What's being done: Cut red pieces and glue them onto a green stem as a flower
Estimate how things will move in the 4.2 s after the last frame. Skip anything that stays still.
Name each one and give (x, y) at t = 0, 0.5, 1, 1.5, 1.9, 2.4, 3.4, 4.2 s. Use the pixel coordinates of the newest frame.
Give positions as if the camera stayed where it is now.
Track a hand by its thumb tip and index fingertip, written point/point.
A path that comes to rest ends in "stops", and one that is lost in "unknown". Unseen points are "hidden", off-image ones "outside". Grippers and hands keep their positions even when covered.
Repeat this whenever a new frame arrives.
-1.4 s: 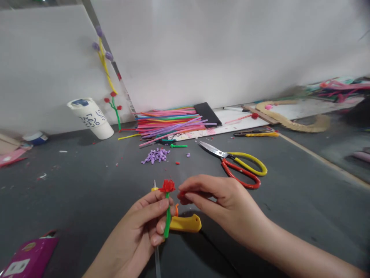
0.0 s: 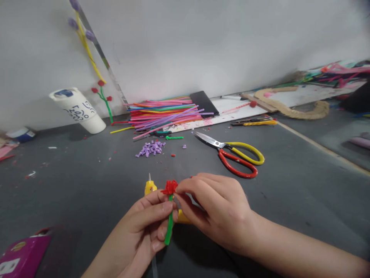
red pipe-cleaner flower with green stem: (171, 199) (151, 183) (150, 182) (157, 186) (165, 191) (157, 189) (161, 190) (169, 196)
left hand: (177, 203)/(173, 203) (158, 186)/(156, 191) (153, 185)/(155, 189) (160, 187)/(163, 196) (170, 194)/(169, 191) (158, 195)/(159, 193) (162, 194)/(162, 189) (172, 196)/(170, 192)
right hand: (178, 193)/(178, 202) (186, 179)/(184, 183) (192, 185)/(190, 190) (185, 181)/(177, 187) (182, 191)/(174, 193) (185, 186)/(175, 190) (190, 179)/(182, 181) (180, 192)/(180, 199)

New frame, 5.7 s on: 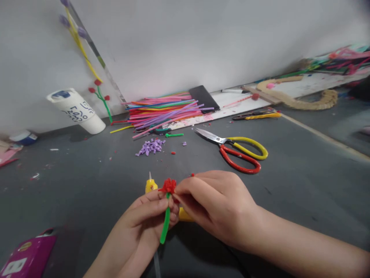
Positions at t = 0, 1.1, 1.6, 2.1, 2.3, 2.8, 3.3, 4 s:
red pipe-cleaner flower with green stem: (168, 198) (164, 200) (149, 181) (162, 192) (165, 201) (167, 206) (167, 198) (167, 198)
left hand: (173, 200)/(173, 193) (171, 204)/(170, 203) (157, 193)/(151, 206) (167, 193)/(171, 202) (165, 201)/(172, 203) (165, 212)/(169, 206) (174, 212)/(167, 194) (170, 205)/(167, 194)
right hand: (180, 194)/(181, 203) (187, 204)/(183, 217) (197, 191)/(199, 195) (188, 175)/(179, 178) (189, 173)/(180, 174) (191, 211)/(183, 197) (181, 208)/(164, 203) (184, 187)/(178, 192)

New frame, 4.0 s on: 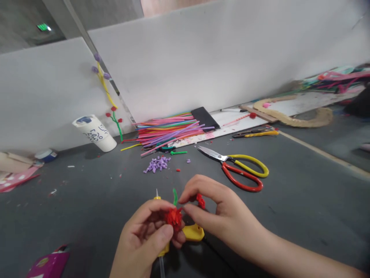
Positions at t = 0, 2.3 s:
right hand: (189, 205)/(184, 209) (197, 206)/(189, 211)

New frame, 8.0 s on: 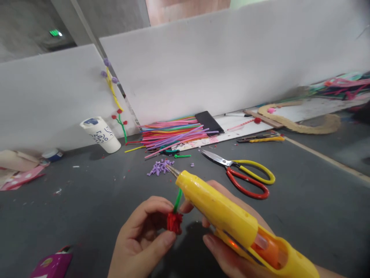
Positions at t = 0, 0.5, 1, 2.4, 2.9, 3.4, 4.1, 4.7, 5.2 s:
red pipe-cleaner flower with green stem: (175, 216) (171, 215) (177, 217) (159, 217) (160, 212) (160, 214) (160, 212) (159, 203) (134, 185)
yellow hot glue gun: hidden hidden hidden (233, 216) (234, 211) (232, 206) (232, 206) (226, 213) (178, 238)
left hand: (177, 228)/(170, 213) (172, 227)/(168, 212) (176, 228)/(172, 218) (155, 227)/(159, 220) (152, 225)/(153, 215) (160, 224)/(153, 217) (158, 221)/(157, 216) (153, 214)/(157, 209) (136, 189)/(129, 185)

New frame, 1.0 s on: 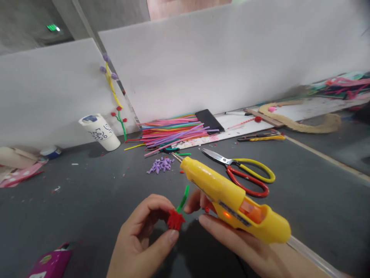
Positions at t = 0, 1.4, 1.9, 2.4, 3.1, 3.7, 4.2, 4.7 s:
red pipe-cleaner flower with green stem: (177, 215) (160, 214) (161, 210) (161, 211) (161, 210) (159, 201) (134, 182) (156, 193)
yellow hot glue gun: hidden (234, 214) (235, 209) (233, 204) (233, 204) (227, 210) (179, 235) (179, 243)
left hand: (177, 226)/(173, 215) (155, 225)/(160, 218) (152, 222)/(154, 213) (160, 222)/(154, 215) (158, 219)/(158, 214) (153, 212)/(157, 206) (136, 186)/(129, 183) (155, 199)/(149, 190)

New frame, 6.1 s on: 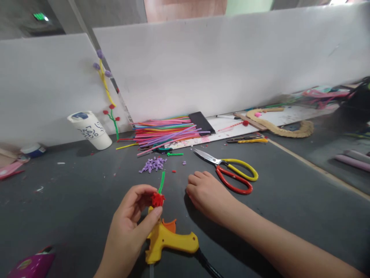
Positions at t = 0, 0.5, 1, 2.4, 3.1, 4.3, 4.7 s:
red pipe-cleaner flower with green stem: (159, 195) (164, 199) (175, 210) (174, 215) (173, 213) (173, 207) (174, 211)
left hand: (158, 204)/(155, 194) (161, 207)/(160, 198) (169, 219)/(175, 212) (176, 220)/(174, 211) (177, 214)/(172, 209) (169, 214)/(166, 191) (160, 204)/(156, 191)
right hand: (191, 193)/(193, 198) (188, 192)/(179, 196) (185, 210)/(185, 217) (181, 208)/(180, 213) (182, 210)/(175, 213) (174, 214)/(175, 221) (176, 216)/(179, 224)

